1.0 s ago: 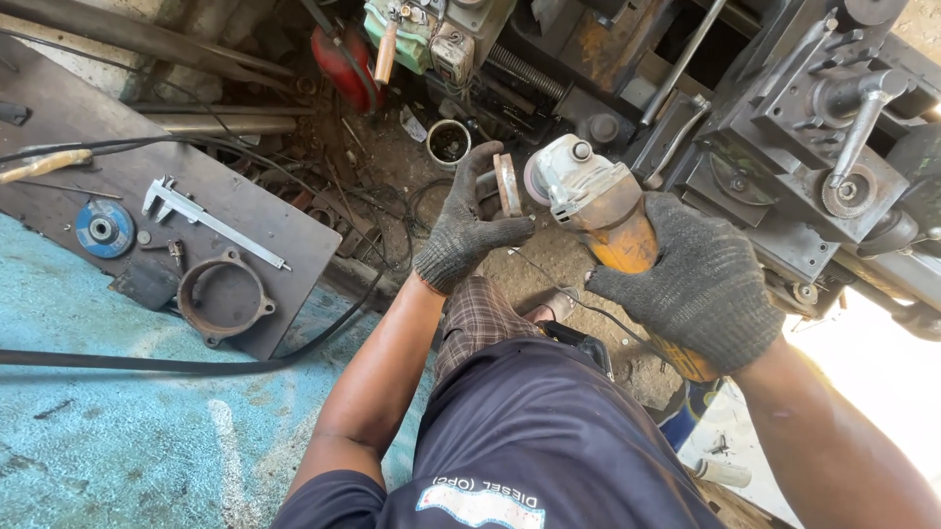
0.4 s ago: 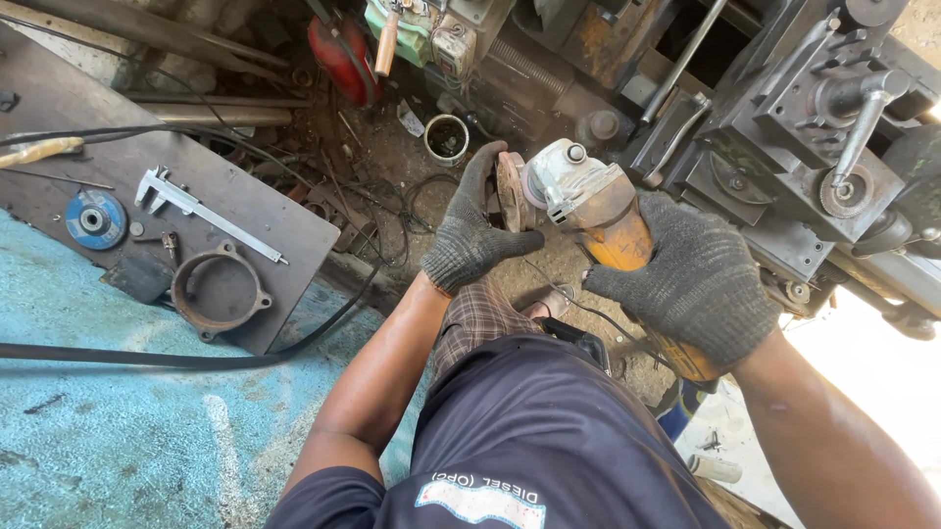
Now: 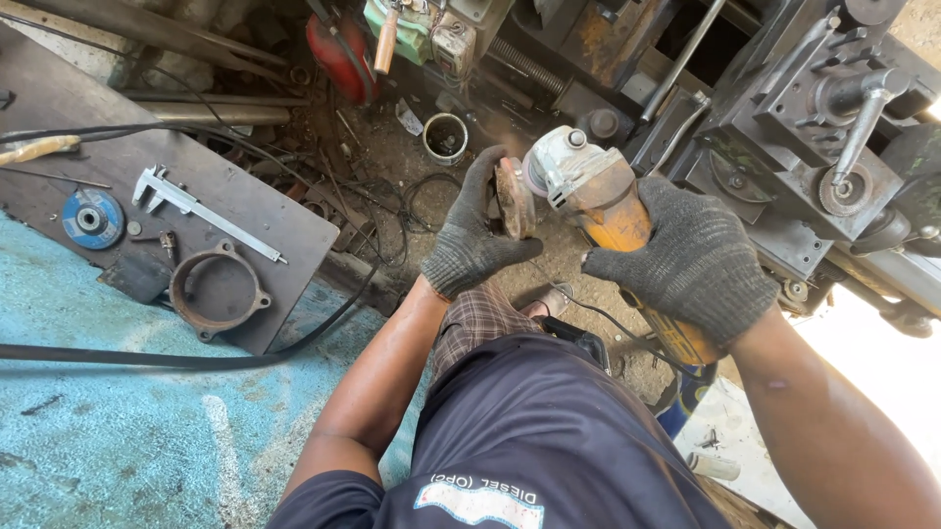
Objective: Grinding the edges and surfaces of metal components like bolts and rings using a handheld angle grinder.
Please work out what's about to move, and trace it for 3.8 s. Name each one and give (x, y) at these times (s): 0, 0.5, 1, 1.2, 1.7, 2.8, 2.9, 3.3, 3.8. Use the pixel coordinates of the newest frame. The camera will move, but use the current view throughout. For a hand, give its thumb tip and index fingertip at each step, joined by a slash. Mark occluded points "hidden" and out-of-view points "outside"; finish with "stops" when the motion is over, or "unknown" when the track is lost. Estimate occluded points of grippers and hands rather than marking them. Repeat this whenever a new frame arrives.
orange and silver angle grinder: (617, 220) (613, 233) (612, 241) (613, 246) (604, 237) (625, 213) (627, 222) (633, 212) (641, 221)
left hand: (542, 245)/(508, 150) (537, 225)/(507, 150) (539, 228)/(502, 148) (536, 226)/(500, 141) (528, 240)/(500, 143) (525, 259)/(522, 155) (525, 259)/(521, 152) (524, 254)/(526, 149) (520, 252)/(520, 146)
right hand: (584, 260)/(622, 216) (582, 270)/(616, 230) (587, 277)/(614, 213) (580, 283)/(611, 213) (575, 276)/(610, 207) (596, 253)/(623, 211) (597, 261)/(617, 204) stops

